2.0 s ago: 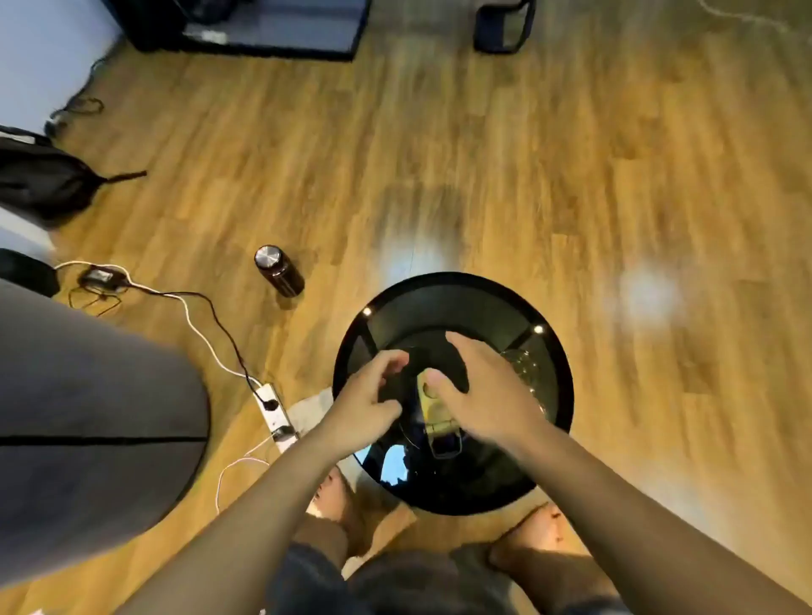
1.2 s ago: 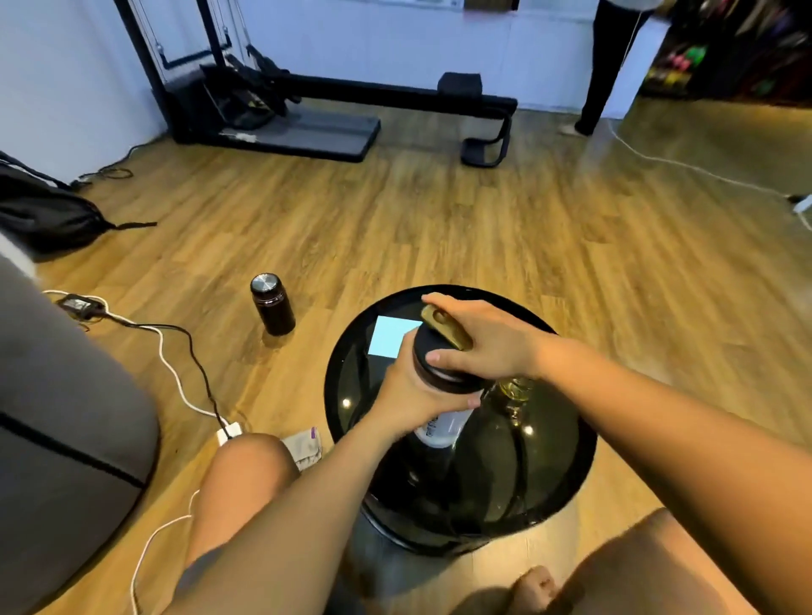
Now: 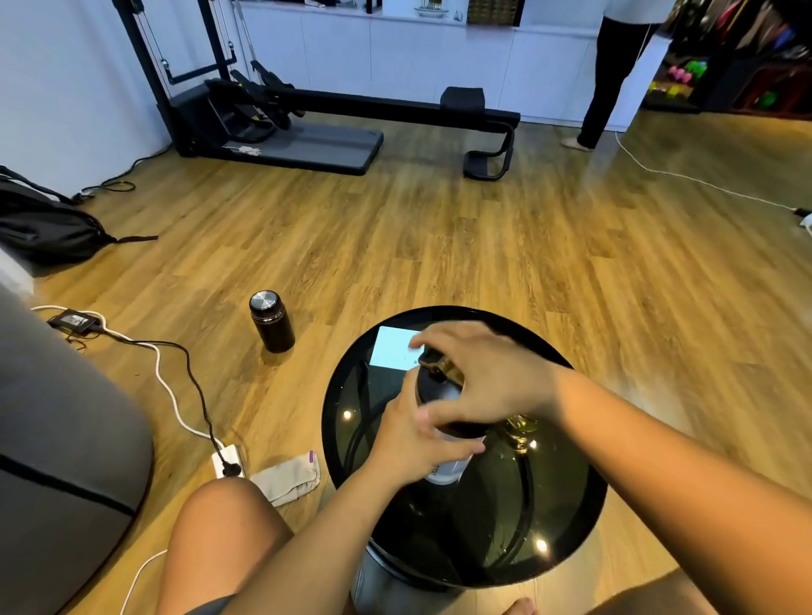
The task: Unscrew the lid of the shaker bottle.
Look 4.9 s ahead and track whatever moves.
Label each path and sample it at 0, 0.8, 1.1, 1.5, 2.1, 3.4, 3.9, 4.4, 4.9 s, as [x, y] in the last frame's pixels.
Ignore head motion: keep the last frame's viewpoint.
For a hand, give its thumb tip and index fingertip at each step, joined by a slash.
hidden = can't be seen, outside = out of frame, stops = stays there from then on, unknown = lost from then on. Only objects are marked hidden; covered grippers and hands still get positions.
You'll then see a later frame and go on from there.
left hand: [481, 448]/[437, 369] [481, 450]/[436, 371] [482, 449]/[441, 379] [482, 448]/[442, 374] [481, 451]/[442, 377] [483, 452]/[443, 375] [484, 453]/[444, 378] [484, 452]/[442, 377] [481, 454]/[448, 385]
right hand: [420, 412]/[415, 355] [429, 415]/[410, 376] [420, 381]/[442, 328] [421, 358]/[452, 341] [423, 401]/[418, 386] [432, 353]/[460, 341] [437, 356]/[450, 344] [426, 396]/[448, 349] [434, 421]/[414, 381]

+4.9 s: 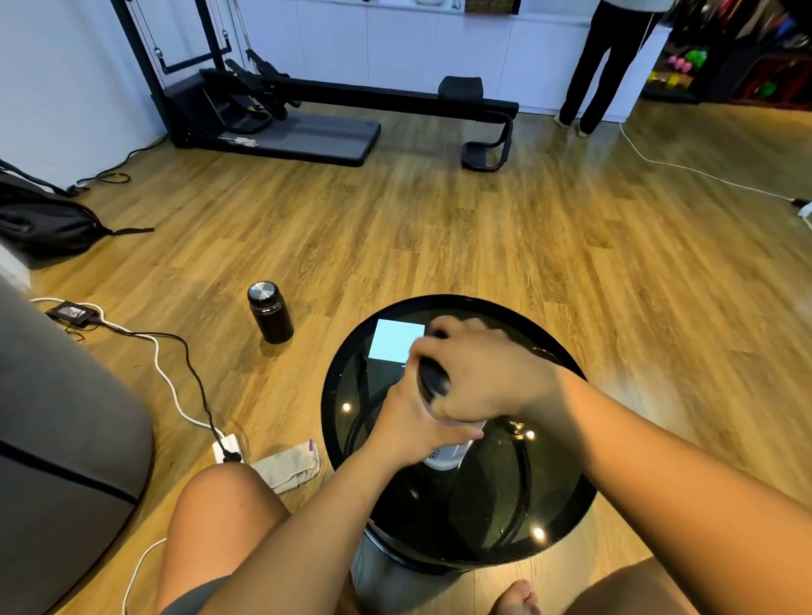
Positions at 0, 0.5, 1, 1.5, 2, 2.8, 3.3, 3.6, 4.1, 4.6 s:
translucent shaker bottle: [448, 437] [447, 437] [448, 444] [444, 455] [444, 454] [445, 435] [447, 437] stops
left hand: [478, 435]/[445, 368] [479, 436]/[439, 357] [480, 435]/[441, 364] [451, 426]/[443, 379] [462, 433]/[442, 382] [482, 437]/[445, 363] stops
right hand: [431, 401]/[411, 363] [434, 391]/[409, 373] [415, 393]/[406, 364] [384, 408]/[411, 414] [385, 402]/[398, 398] [427, 345]/[441, 344] [387, 369]/[411, 379] [427, 334]/[447, 327] [425, 322]/[454, 328] [425, 342]/[446, 330]

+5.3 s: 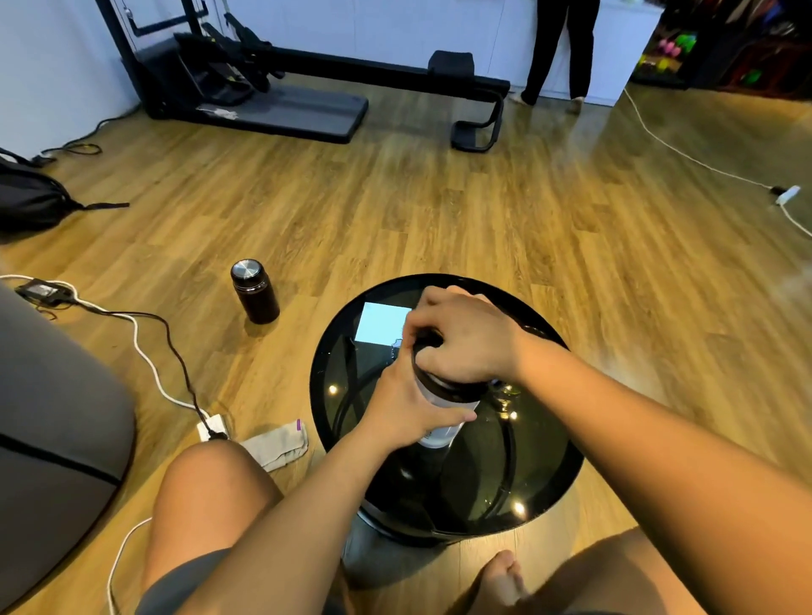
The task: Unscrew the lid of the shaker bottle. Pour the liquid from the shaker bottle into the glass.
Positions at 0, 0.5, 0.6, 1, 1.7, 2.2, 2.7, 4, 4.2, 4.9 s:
translucent shaker bottle: [443, 412] [434, 421] [433, 412] [434, 424] [441, 413] [444, 411] [444, 411] [455, 392] [457, 391] [469, 383]
black shaker lid with gold cap: [453, 359] [441, 363] [434, 359] [445, 361] [455, 358] [457, 353] [457, 350] [576, 427] [575, 432] [554, 431]
left hand: [473, 415]/[434, 345] [475, 412]/[440, 349] [474, 409]/[439, 348] [470, 415]/[444, 363] [475, 413]/[435, 340] [472, 414]/[432, 346] [469, 416]/[429, 342] [482, 410]/[431, 344] [485, 418]/[431, 341] [496, 403]/[467, 321]
right hand: [411, 352]/[403, 348] [390, 379]/[415, 369] [378, 362]/[403, 364] [387, 374]/[406, 367] [413, 326]/[429, 307] [413, 332]/[430, 298] [407, 360]/[438, 290] [606, 400]/[566, 393] [602, 403]/[563, 398] [576, 403]/[536, 397]

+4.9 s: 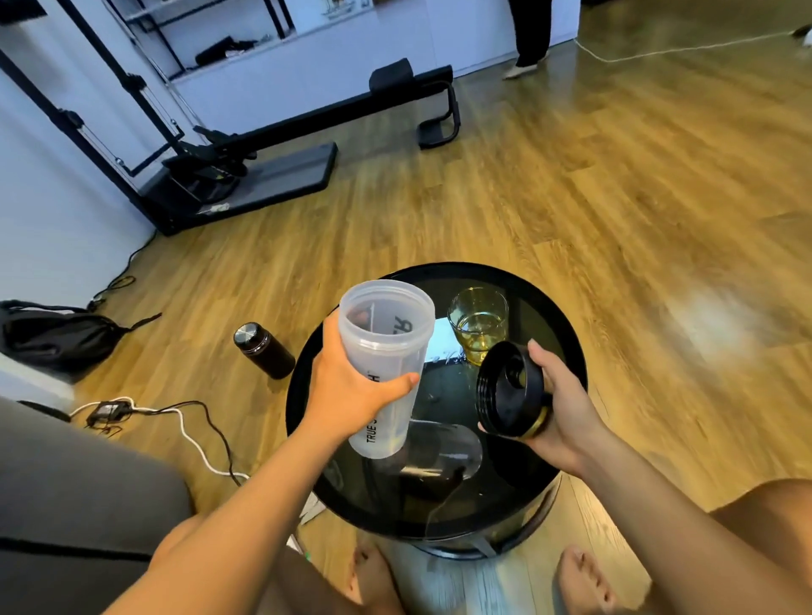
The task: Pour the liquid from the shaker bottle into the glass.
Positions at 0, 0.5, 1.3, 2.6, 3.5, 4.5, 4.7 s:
translucent shaker bottle: [384, 369] [382, 345] [385, 325] [380, 311] [376, 305] stops
black shaker lid with gold cap: [513, 391] [493, 415] [500, 408] stops
left hand: [420, 380]/[363, 306] [416, 362]/[386, 278] [413, 350]/[409, 276] [405, 347]/[410, 268] [400, 342]/[407, 259] [401, 341]/[409, 254] [402, 338]/[409, 251]
right hand: [519, 351]/[489, 360] [490, 365]/[470, 382] [497, 362]/[482, 385] [490, 365]/[479, 386] stops

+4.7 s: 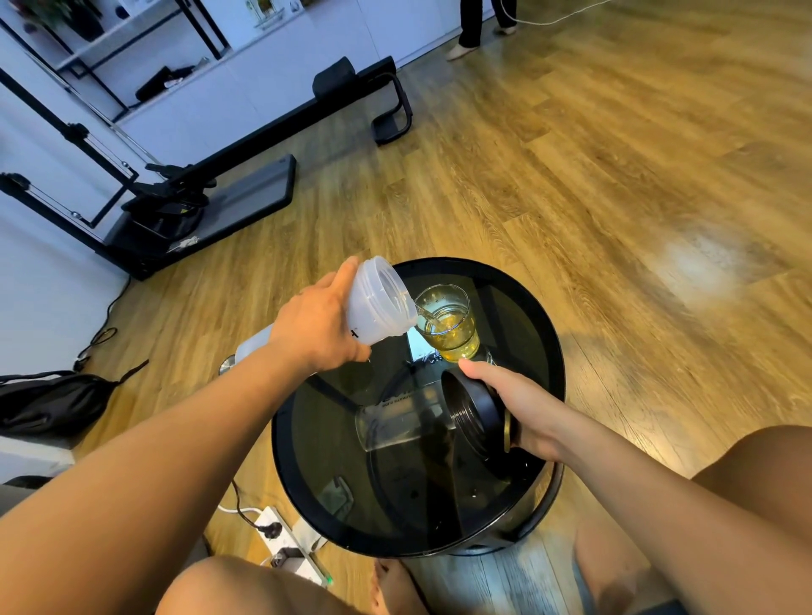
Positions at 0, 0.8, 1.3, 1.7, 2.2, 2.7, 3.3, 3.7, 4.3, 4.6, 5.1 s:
translucent shaker bottle: [331, 321] [331, 321] [329, 320] [329, 318] [326, 313] [323, 310] [321, 309] [319, 306] [315, 299] [311, 287] [329, 243]
black shaker lid with gold cap: [477, 413] [488, 387] [487, 388] [487, 387] [485, 390] stops
left hand: [366, 355]/[358, 264] [365, 357]/[359, 266] [364, 356]/[357, 264] [364, 354]/[358, 263] [363, 351]/[359, 262] [360, 349]/[359, 261] [359, 348]/[356, 255] [358, 345]/[357, 254] [357, 337]/[363, 240] [355, 327]/[372, 232] [360, 291]/[416, 233]
right hand: [458, 364]/[450, 386] [489, 341]/[469, 368] [489, 341]/[469, 367] [488, 341]/[470, 367] stops

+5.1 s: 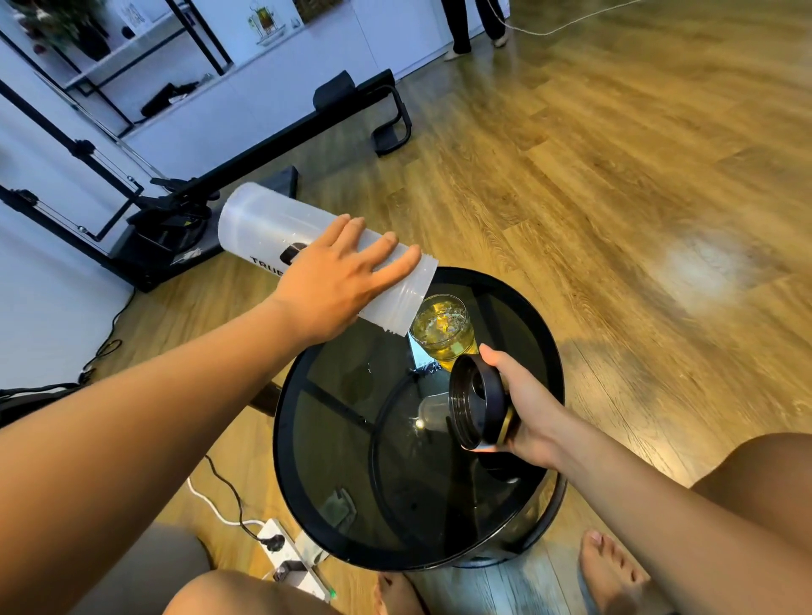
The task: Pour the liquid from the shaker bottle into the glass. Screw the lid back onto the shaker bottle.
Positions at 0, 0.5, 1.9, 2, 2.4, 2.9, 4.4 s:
translucent shaker bottle: [325, 256] [336, 238] [324, 267] [326, 273] [348, 303] [333, 414] [309, 456]
black shaker lid with gold cap: [480, 402] [480, 402] [478, 403] [478, 403] [479, 401] [492, 421] [255, 417]
left hand: [357, 303]/[411, 245] [353, 286]/[413, 244] [370, 308]/[402, 225] [369, 308]/[397, 224] [390, 331]/[379, 247] [372, 418]/[285, 377] [344, 439]/[276, 382]
right hand: [479, 353]/[465, 380] [478, 353]/[464, 380] [475, 351]/[459, 379] [475, 351]/[458, 379] [474, 352]/[458, 380] [492, 376]/[467, 397] [259, 465]/[220, 374]

